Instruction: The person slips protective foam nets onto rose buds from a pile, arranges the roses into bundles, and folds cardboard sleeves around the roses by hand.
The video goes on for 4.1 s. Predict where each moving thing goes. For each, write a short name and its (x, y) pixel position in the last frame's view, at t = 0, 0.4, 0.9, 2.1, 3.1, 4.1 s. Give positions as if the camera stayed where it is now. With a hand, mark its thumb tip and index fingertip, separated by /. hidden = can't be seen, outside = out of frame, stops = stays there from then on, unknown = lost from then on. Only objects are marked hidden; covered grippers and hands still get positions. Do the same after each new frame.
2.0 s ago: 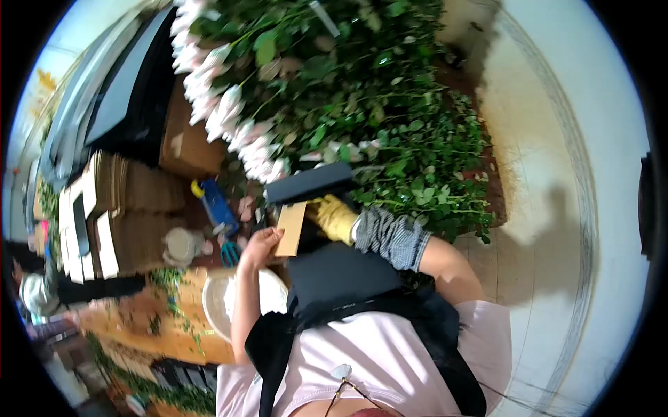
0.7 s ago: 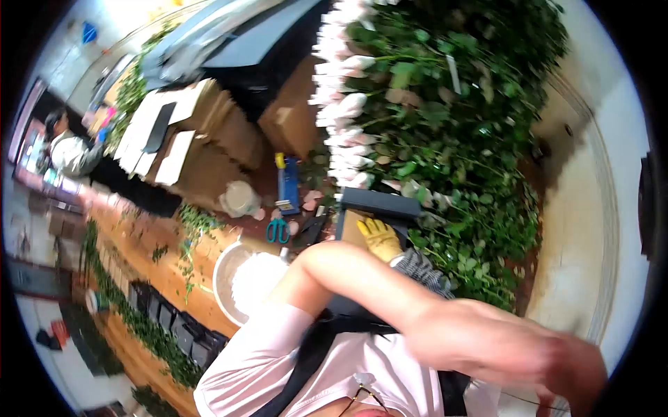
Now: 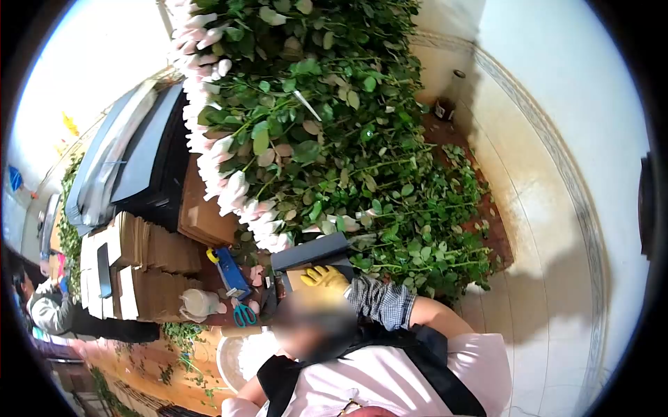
long-stemmed pink rose: hidden hidden (318, 159) (385, 179) (378, 271) (368, 280)
white foam net: hidden hidden hidden (292, 183) (318, 323) (299, 280)
left hand: (327, 321)/(329, 320) (313, 308)/(312, 305) (319, 295)/(311, 295) (314, 290)/(310, 283) (299, 286)/(304, 292) (295, 286)/(309, 289)
right hand: (314, 296)/(301, 274) (307, 293)/(301, 277) (338, 144)/(334, 136) (425, 200)/(433, 177) (391, 253)/(386, 247) (390, 271)/(391, 267)

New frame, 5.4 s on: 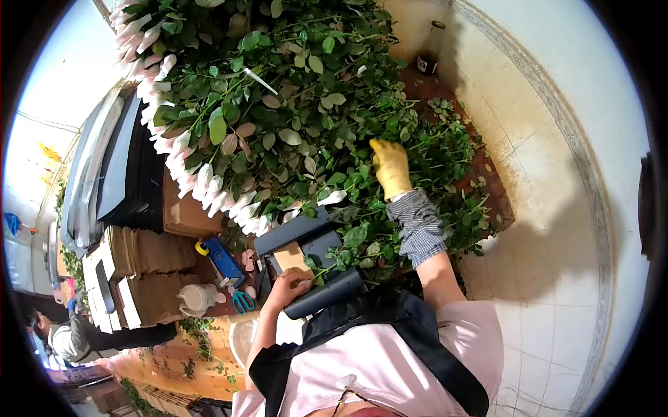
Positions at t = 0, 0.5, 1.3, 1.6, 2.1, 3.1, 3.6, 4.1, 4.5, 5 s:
long-stemmed pink rose: (350, 167) (345, 164) (347, 189) (357, 236) (361, 247) (356, 253) (356, 253) hidden hidden hidden
long-stemmed pink rose: hidden hidden hidden hidden hidden (355, 148) (376, 179) (365, 246) (355, 251) hidden
white foam net: hidden hidden (271, 242) (285, 257) (299, 278) (297, 279) (297, 279) hidden hidden hidden
white foam net: hidden hidden hidden hidden hidden hidden (292, 187) (291, 269) (294, 267) hidden
left hand: (308, 286)/(306, 278) (309, 286)/(307, 278) (308, 286)/(304, 278) (307, 286)/(304, 280) (305, 286)/(301, 270) (306, 287)/(301, 272) (305, 285)/(298, 269) (299, 284)/(298, 271) (294, 285)/(289, 263) (299, 286)/(290, 263)
right hand: (379, 155)/(373, 144) (362, 152)/(363, 145) (407, 160)/(399, 161) (406, 226)/(400, 223) (401, 243)/(394, 231) (375, 137)/(377, 114) (465, 176)/(459, 176) (412, 238)/(411, 229) (359, 158)/(354, 136) (309, 116)/(309, 118)

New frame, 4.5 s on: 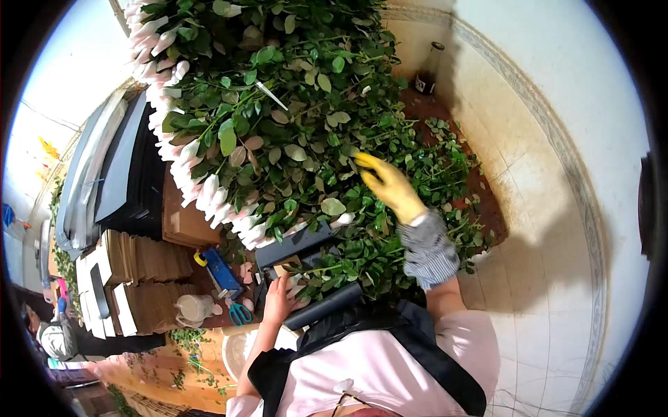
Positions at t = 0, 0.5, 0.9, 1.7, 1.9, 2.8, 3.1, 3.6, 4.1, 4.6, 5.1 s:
long-stemmed pink rose: hidden (297, 140) (304, 195) (345, 257) (346, 255) (336, 259) hidden hidden hidden hidden hidden
long-stemmed pink rose: hidden hidden hidden hidden hidden hidden (276, 163) (362, 181) (369, 188) stops
long-stemmed pink rose: hidden hidden hidden hidden hidden hidden hidden hidden (296, 125) (338, 131) (352, 235)
white foam net: hidden hidden (224, 187) (280, 267) (282, 267) (290, 270) stops
right hand: (364, 175)/(360, 154) (316, 132)/(315, 134) (375, 206)/(370, 195) (392, 253)/(390, 250) (392, 248)/(391, 249) (294, 115)/(287, 98) (290, 135)/(289, 139) (378, 181)/(381, 177) (320, 115)/(317, 107) (411, 129)/(405, 124) (403, 226)/(400, 221)

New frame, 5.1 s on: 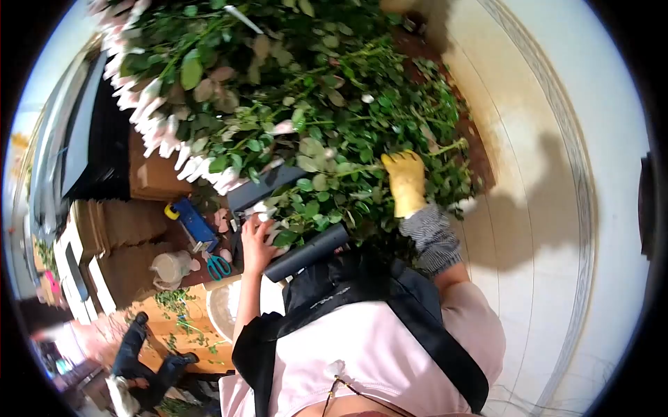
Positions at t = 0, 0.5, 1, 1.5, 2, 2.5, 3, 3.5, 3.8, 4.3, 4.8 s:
long-stemmed pink rose: (334, 172) (344, 132) (359, 113) (359, 113) (359, 113) (359, 113) (359, 113) hidden hidden hidden hidden
long-stemmed pink rose: hidden hidden (304, 126) (263, 116) (369, 131) (369, 131) (369, 131) hidden hidden hidden hidden
long-stemmed pink rose: hidden hidden hidden hidden hidden (309, 70) (300, 92) (344, 178) (323, 190) (325, 196) (304, 195)
right hand: (391, 164)/(387, 158) (420, 131)/(413, 116) (340, 118)/(347, 115) (296, 96)/(280, 88) (366, 116)/(365, 98) (356, 46)/(351, 38) (375, 72)/(378, 72) (437, 144)/(426, 135) (422, 168)/(419, 155) (400, 180)/(405, 172) (372, 167)/(373, 150)

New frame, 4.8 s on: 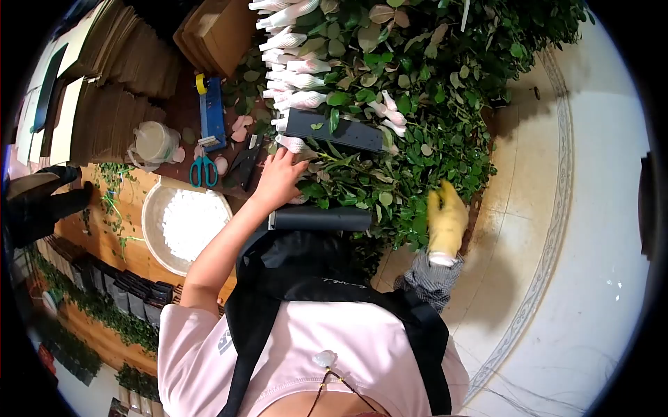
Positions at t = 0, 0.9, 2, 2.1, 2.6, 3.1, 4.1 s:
long-stemmed pink rose: (360, 169) (347, 158) stops
white foam net: hidden (292, 184) (285, 180) (246, 165) hidden hidden hidden
white foam net: hidden (295, 170) (295, 170) (295, 170) (280, 169) hidden hidden
left hand: (295, 191)/(304, 165) (285, 189)/(283, 163) (272, 176)/(271, 177) (238, 162)/(239, 158) (270, 166)/(267, 170) (293, 161)/(286, 159) (154, 229)/(137, 234)
right hand: (435, 192)/(444, 180) (317, 187)/(312, 158) (314, 189)/(318, 182) (316, 195)/(320, 183) (317, 181)/(319, 178) (322, 161)/(328, 160) (317, 163)/(331, 163)

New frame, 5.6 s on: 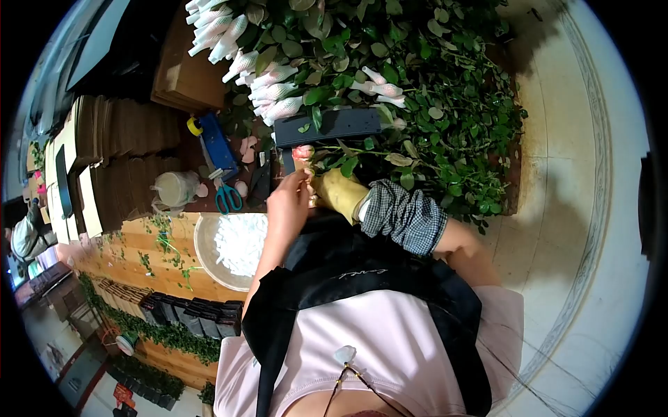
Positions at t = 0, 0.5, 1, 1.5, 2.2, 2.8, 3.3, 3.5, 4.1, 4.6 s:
brown cardboard strip: hidden hidden hidden hidden hidden (84, 211) (87, 194) (84, 206) (314, 181) (310, 175)
black wrapping sheet: (329, 224) (329, 224) (329, 224) (329, 224) (337, 214) (324, 201) (323, 201) (321, 199) (345, 209) (333, 228)
left hand: (306, 183)/(305, 173) (312, 189)/(311, 185) (310, 170)/(301, 161) (308, 170)/(296, 160) (307, 168)/(294, 158) (215, 190)/(214, 179) (97, 208)/(76, 208) (103, 221)/(74, 218) (309, 178)/(295, 185) (335, 225)/(314, 190)
right hand: (318, 198)/(326, 190) (318, 178)/(321, 168) (322, 164)/(314, 150) (320, 165)/(312, 150) (379, 237)/(378, 226) (327, 186)/(313, 151) (327, 186)/(314, 152) (328, 184)/(316, 153) (340, 185)/(340, 174) (321, 173)/(317, 153)

